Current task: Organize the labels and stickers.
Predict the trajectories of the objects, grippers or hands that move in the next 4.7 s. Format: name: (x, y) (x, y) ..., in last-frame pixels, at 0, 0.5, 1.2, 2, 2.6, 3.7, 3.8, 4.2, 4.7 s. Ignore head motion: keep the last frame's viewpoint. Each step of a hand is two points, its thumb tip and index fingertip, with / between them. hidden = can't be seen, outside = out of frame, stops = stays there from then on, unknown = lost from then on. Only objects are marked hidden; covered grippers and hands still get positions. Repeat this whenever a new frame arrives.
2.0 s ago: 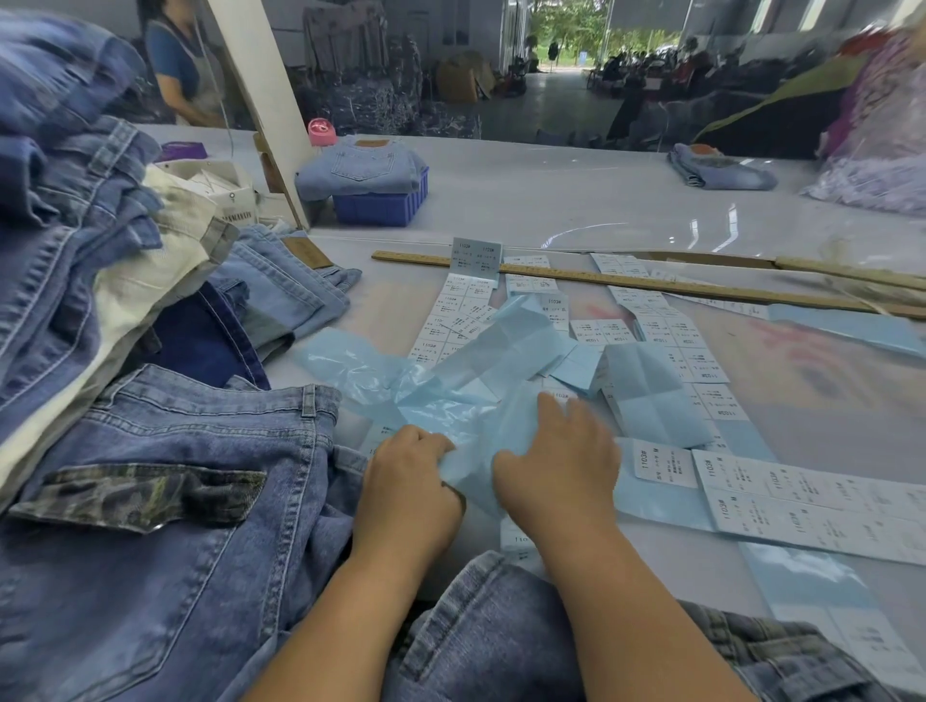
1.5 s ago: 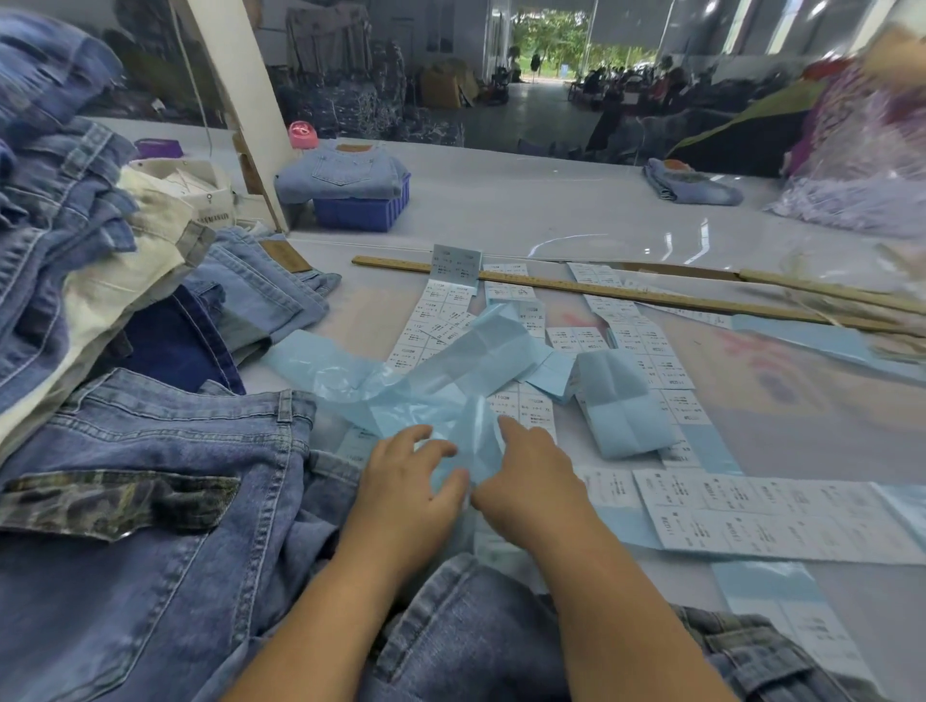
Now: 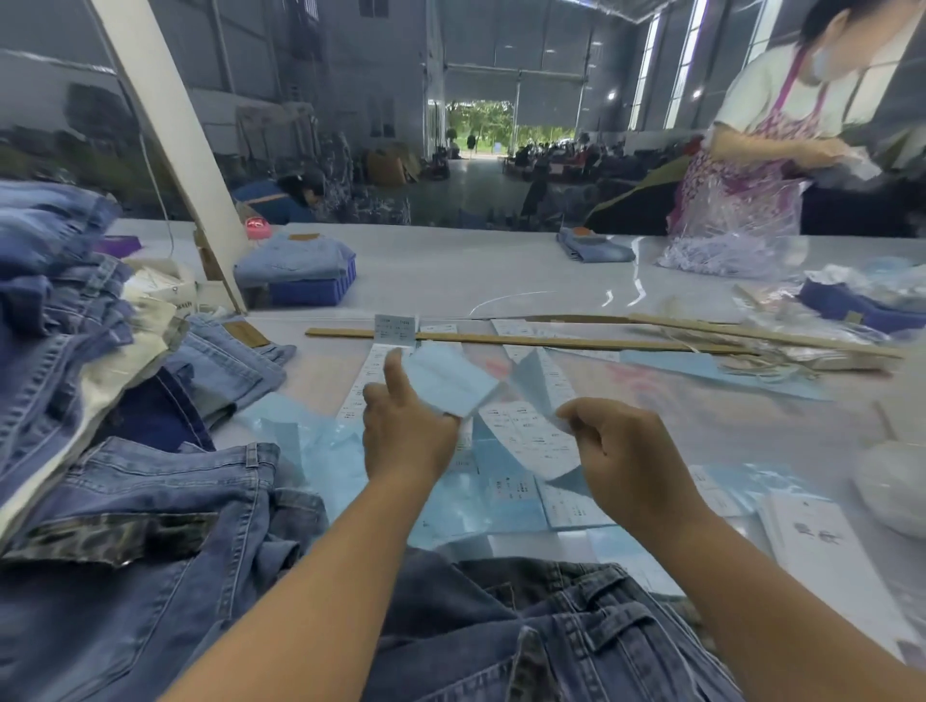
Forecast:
light blue sticker strip with white labels: (514, 398) (463, 429) (483, 443) (521, 472) (515, 471) (487, 463) (476, 465) (485, 486) (463, 475)
left hand: (450, 404)/(403, 356) (424, 444)/(438, 426) (460, 420)/(470, 437) (517, 483)/(536, 464) (485, 505)/(517, 481) (473, 467)/(484, 447) (430, 405)/(456, 412) (489, 505)/(508, 480) (411, 397)/(422, 391)
right hand: (577, 420)/(554, 423) (524, 447)/(519, 415) (501, 498)/(506, 446) (557, 469)/(569, 434) (519, 416)/(522, 424) (498, 461)/(490, 438) (510, 501)/(482, 485) (513, 414)/(481, 424) (484, 512)/(469, 516)

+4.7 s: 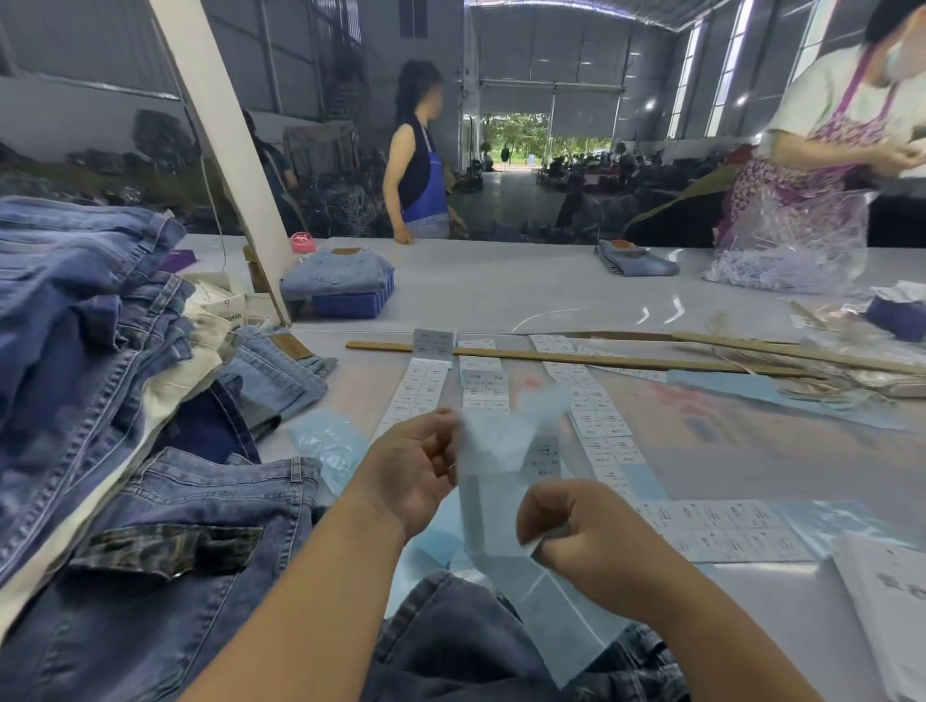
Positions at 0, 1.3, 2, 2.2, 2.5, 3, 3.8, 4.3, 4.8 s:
light blue sticker strip with white labels: (514, 507) (500, 497) (472, 523) (463, 524) (461, 532) (481, 535) (502, 517) (543, 500) (518, 514)
small white size sticker: hidden hidden hidden (439, 469) (439, 469) (475, 469) (398, 455) (483, 456) (626, 471)
left hand: (458, 420)/(468, 413) (449, 478)/(469, 503) (462, 493)/(460, 497) (427, 480)/(442, 487) (417, 480)/(424, 479) (456, 488)/(389, 441) (373, 462)/(386, 472) (470, 494)/(475, 481) (633, 560)/(644, 503)
right hand: (534, 546)/(521, 551) (497, 566)/(471, 533) (493, 510)/(486, 506) (499, 516)/(491, 504) (499, 550)/(483, 504) (492, 514)/(479, 508) (525, 515)/(510, 512) (542, 446)/(539, 425) (656, 484)/(661, 517)

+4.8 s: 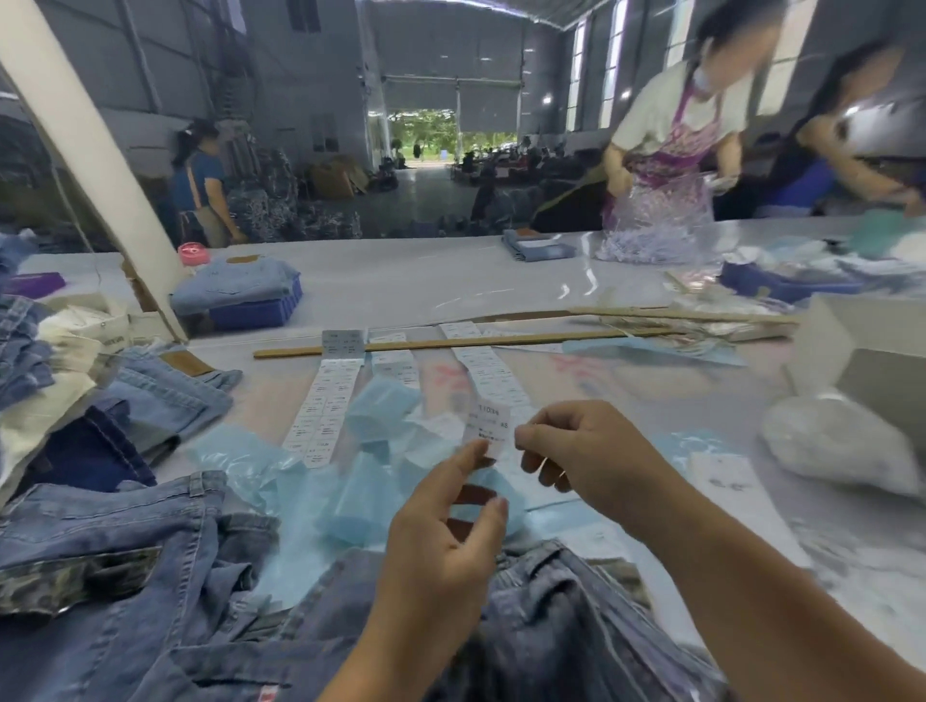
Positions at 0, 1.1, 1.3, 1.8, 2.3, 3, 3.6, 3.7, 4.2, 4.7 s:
small white size sticker: (488, 424) (818, 551) (782, 518) (748, 503) (743, 507) (744, 513) (741, 514) (741, 514) (741, 517) (760, 511)
white hang tag with black characters: (741, 499) (741, 499) (741, 499) (741, 499) (741, 499) (741, 499) (741, 499) (741, 499) (729, 520) (746, 520)
left hand: (497, 496)/(496, 445) (788, 537)/(783, 566) (758, 509)/(759, 527) (728, 503)/(730, 521) (721, 504)/(721, 518) (725, 511)/(722, 517) (726, 511)/(719, 481) (728, 513)/(718, 482) (731, 513)/(704, 513) (745, 504)/(736, 529)
right hand: (514, 431)/(520, 457) (858, 576)/(854, 549) (811, 534)/(801, 510) (774, 532)/(764, 507) (769, 535)/(759, 516) (763, 542)/(759, 525) (751, 531)/(743, 516) (752, 530)/(741, 531) (757, 536)/(764, 527) (816, 550)/(790, 521)

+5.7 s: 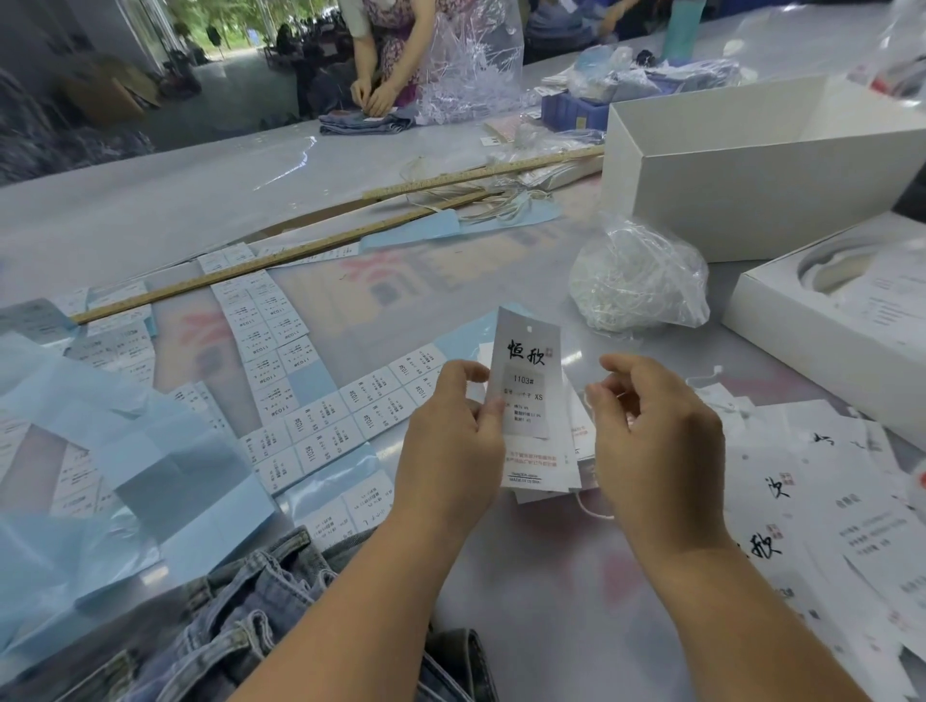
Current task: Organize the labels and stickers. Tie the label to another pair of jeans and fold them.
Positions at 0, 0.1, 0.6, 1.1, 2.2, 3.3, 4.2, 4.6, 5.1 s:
small white size sticker: (525, 397) (526, 399) (509, 371) (526, 410) hidden outside outside outside outside
white hang tag with black characters: (528, 402) (529, 405) (512, 371) (528, 422) hidden outside outside outside outside
white tag string: hidden hidden (590, 418) (591, 420) hidden outside outside outside outside
left hand: (496, 389)/(499, 382) (496, 389)/(495, 393) (477, 376)/(478, 389) (519, 424)/(534, 394) unknown
right hand: (601, 389)/(605, 363) (601, 385)/(606, 362) (601, 366)/(605, 363) (558, 389)/(552, 385) unknown

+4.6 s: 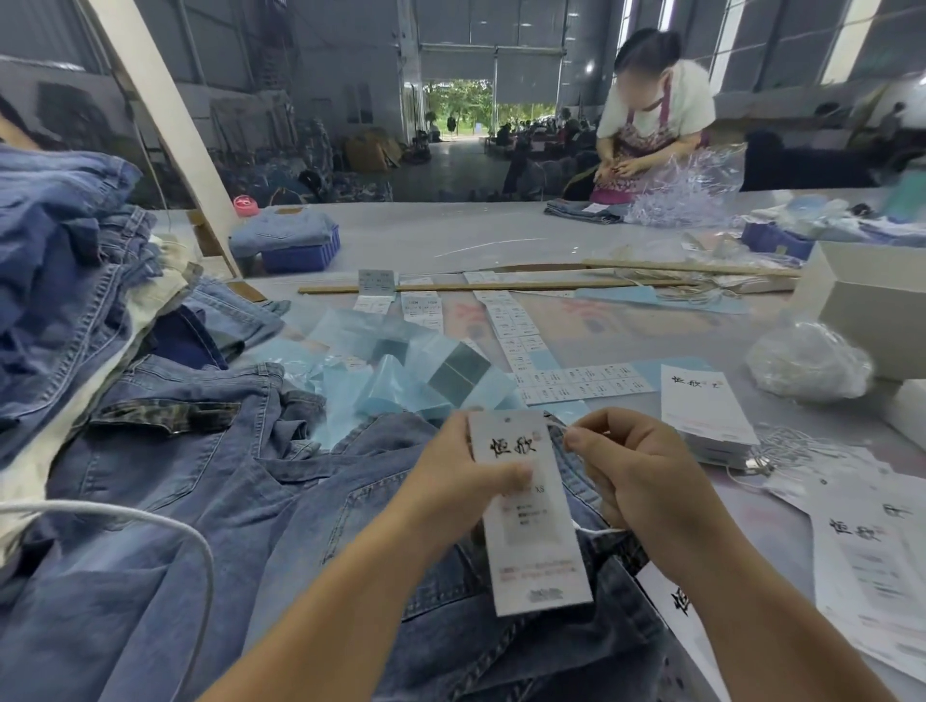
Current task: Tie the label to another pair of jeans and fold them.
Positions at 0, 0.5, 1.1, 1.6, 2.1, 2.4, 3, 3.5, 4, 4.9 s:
small white size sticker: (527, 504) (536, 526) (523, 509) (517, 491) (523, 495) (521, 499) (521, 498) (518, 501) (523, 506) (519, 510)
white hang tag with black characters: (527, 511) (532, 542) (514, 519) (513, 504) (521, 508) (520, 509) (520, 507) (518, 505) (523, 510) (520, 514)
white tag string: (579, 499) (565, 466) (551, 445) (539, 429) (538, 440) (538, 445) (537, 444) (541, 451) (546, 452) (530, 448)
left hand: (529, 473)/(507, 428) (527, 431)/(538, 444) (512, 419)/(519, 414) (519, 406)/(509, 427) (507, 446)/(514, 432) (502, 456)/(513, 436) (516, 435)/(515, 437) (505, 452)/(513, 440) (507, 446)/(515, 432) (506, 454)/(519, 434)
right hand: (566, 431)/(570, 458) (555, 458)/(553, 476) (547, 444)/(545, 454) (534, 430)/(532, 435) (537, 446)/(535, 448) (534, 447)/(527, 450) (535, 445)/(526, 446) (526, 442)/(529, 456) (537, 448)/(549, 463) (527, 456)/(508, 429)

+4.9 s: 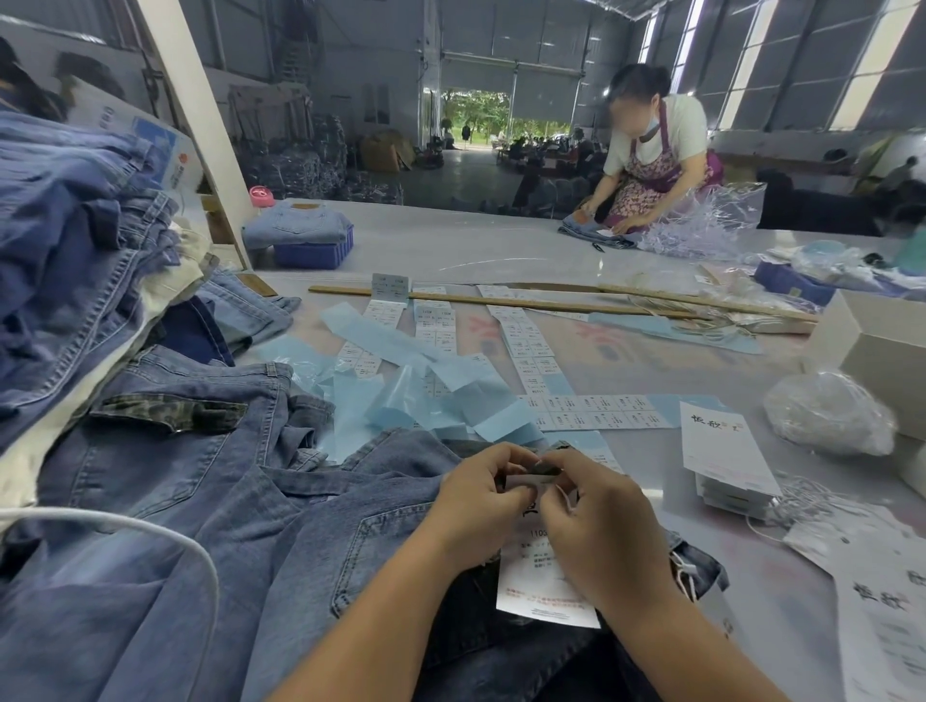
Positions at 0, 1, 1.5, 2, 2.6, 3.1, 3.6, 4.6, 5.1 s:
small white size sticker: (541, 550) (539, 547) (529, 538) (530, 535) (530, 537) (524, 528) (539, 527) (534, 524) (530, 520)
white hang tag with black characters: (543, 554) (539, 551) (531, 545) (533, 542) (530, 539) (521, 533) (533, 538) (534, 543) (527, 534)
white tag string: (557, 485) (545, 477) (549, 475) (540, 468) (551, 466) (548, 456) stops
left hand: (529, 488)/(545, 468) (530, 467)/(540, 461) (539, 469)/(548, 468) (495, 465)/(535, 464) (523, 452)/(528, 462) (489, 402)/(499, 411) (523, 436)/(535, 445) (553, 467)/(551, 457) (552, 460)/(552, 466)
right hand: (553, 493)/(535, 462) (548, 486)/(545, 479) (545, 481)/(542, 472) (541, 469)/(534, 463) (539, 463)/(547, 456) (580, 474)/(573, 483) (581, 457)/(557, 459) (561, 466)/(552, 459) (563, 473)/(553, 464)

